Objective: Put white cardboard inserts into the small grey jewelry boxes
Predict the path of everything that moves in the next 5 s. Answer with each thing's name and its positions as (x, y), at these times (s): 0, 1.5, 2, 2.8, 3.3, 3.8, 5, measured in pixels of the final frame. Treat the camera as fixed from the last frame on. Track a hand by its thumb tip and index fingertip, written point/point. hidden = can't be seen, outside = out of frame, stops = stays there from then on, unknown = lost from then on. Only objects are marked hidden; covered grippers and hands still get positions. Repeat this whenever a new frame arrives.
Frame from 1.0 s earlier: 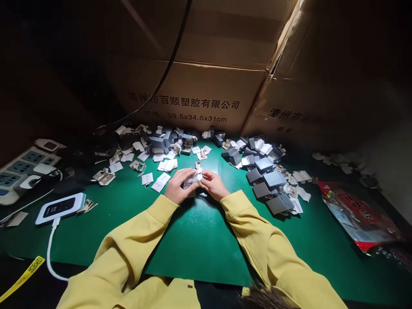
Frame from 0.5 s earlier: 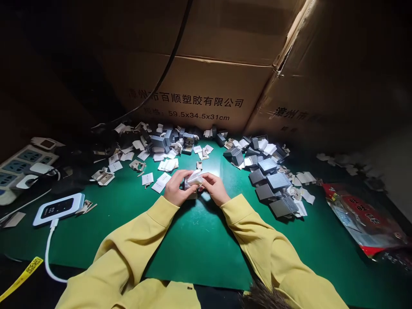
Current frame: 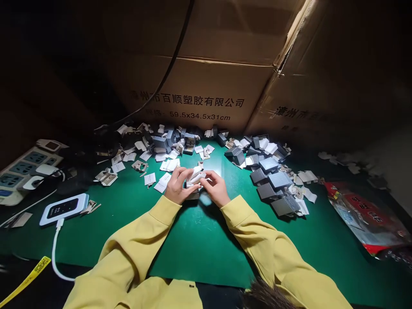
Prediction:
white cardboard insert: (196, 176) (198, 178) (197, 177) (215, 179) (223, 173) (225, 171) (215, 177)
left hand: (200, 184)/(194, 172) (197, 185)/(196, 176) (196, 185)/(192, 177) (187, 176)/(187, 165) (190, 183)/(191, 170) (187, 193)/(193, 173) (193, 183)/(196, 167)
right hand: (200, 179)/(200, 175) (200, 184)/(198, 172) (200, 185)/(195, 171) (212, 185)/(214, 176) (223, 174)/(222, 172) (226, 173)/(225, 171) (211, 182)/(217, 173)

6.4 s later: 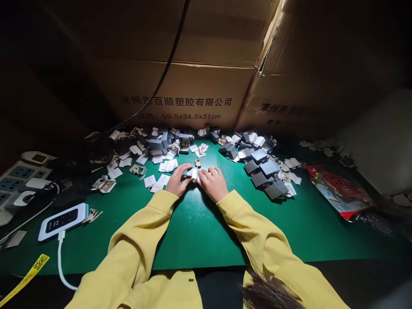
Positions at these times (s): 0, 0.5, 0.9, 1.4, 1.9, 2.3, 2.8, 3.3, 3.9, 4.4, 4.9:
right hand: (199, 180)/(197, 173) (198, 183)/(196, 172) (202, 182)/(199, 175) (201, 180)/(199, 175) (194, 182)/(194, 173) (196, 182)/(193, 177) (196, 184)/(194, 180) stops

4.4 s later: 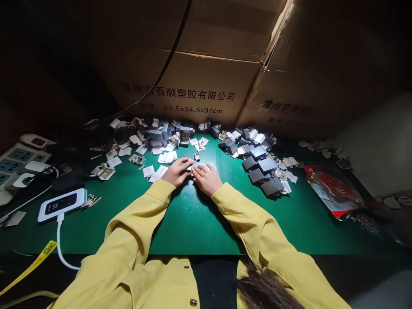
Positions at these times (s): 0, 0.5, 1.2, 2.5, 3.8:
small grey hinged jewelry box: (191, 170) (190, 169) (190, 169) (193, 177) (209, 172)
left hand: (190, 171)/(195, 163) (189, 171)/(194, 163) (190, 170)/(194, 161) (190, 166)/(193, 158) (207, 178)/(212, 165)

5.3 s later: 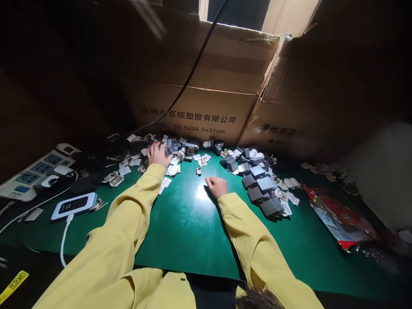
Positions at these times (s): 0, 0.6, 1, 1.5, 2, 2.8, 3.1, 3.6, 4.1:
small grey hinged jewelry box: (159, 151) (202, 179) (206, 184) (199, 181) (195, 181) (190, 180) (189, 177) (191, 181) (192, 183)
folded white cardboard insert: hidden (198, 174) (190, 169) stops
flat white cardboard insert: hidden (202, 161) (202, 161) (202, 161) (205, 161) (205, 182) (202, 186) stops
left hand: (170, 154)/(168, 147) (201, 188)/(202, 176) (191, 179)/(190, 168) (202, 190)/(198, 178) unknown
right hand: (207, 177)/(212, 187) (203, 181)/(206, 172) (210, 178)/(212, 169) (207, 174)/(207, 179) (203, 165)/(202, 166) (208, 182)/(210, 178) (204, 186)/(204, 180) (206, 181)/(207, 182) (206, 181)/(204, 183)

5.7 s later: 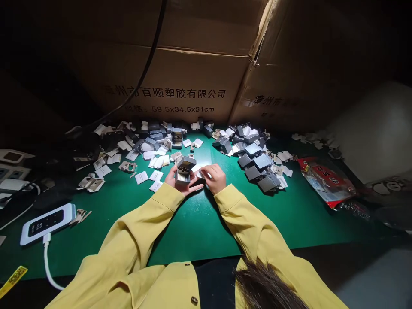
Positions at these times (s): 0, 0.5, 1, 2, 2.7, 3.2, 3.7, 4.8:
small grey hinged jewelry box: (185, 169) (194, 175) (197, 175) (197, 175) (167, 163) (137, 156) (145, 160) (189, 161)
flat white cardboard insert: (199, 173) (196, 173) (196, 177) hidden (167, 165) (138, 161) (145, 164) (189, 164)
flat white cardboard insert: (156, 185) (156, 185) (156, 185) (156, 185) (159, 184) (162, 183) hidden (209, 147)
left hand: (178, 165)/(189, 169) (185, 170)/(199, 175) (189, 172)/(199, 178) (191, 171)/(198, 179) (159, 157)/(174, 158) (126, 156)/(151, 153) (133, 156)/(158, 156) (183, 159)/(192, 158)
right hand: (203, 170)/(199, 171) (198, 175)/(193, 175) (197, 175)/(195, 177) (195, 176)/(195, 174) (196, 174)/(190, 168) (161, 184)/(166, 180) unknown

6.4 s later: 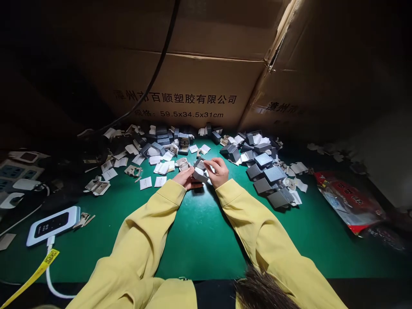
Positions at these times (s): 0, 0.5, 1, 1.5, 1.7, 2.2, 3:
small grey hinged jewelry box: (200, 172) (202, 174) (182, 169) (162, 164) (166, 169) (183, 180) (183, 179)
folded white cardboard insert: (182, 164) (182, 164) (183, 164) (183, 164) (190, 165) (200, 176) (198, 176)
left hand: (194, 167)/(200, 169) (201, 173)/(205, 168) unknown
right hand: (207, 163)/(203, 163) (203, 165)/(203, 163) (203, 169)/(198, 162) (185, 163)/(183, 164) (190, 164)/(189, 166) (202, 177)/(201, 173) (199, 182)/(199, 173)

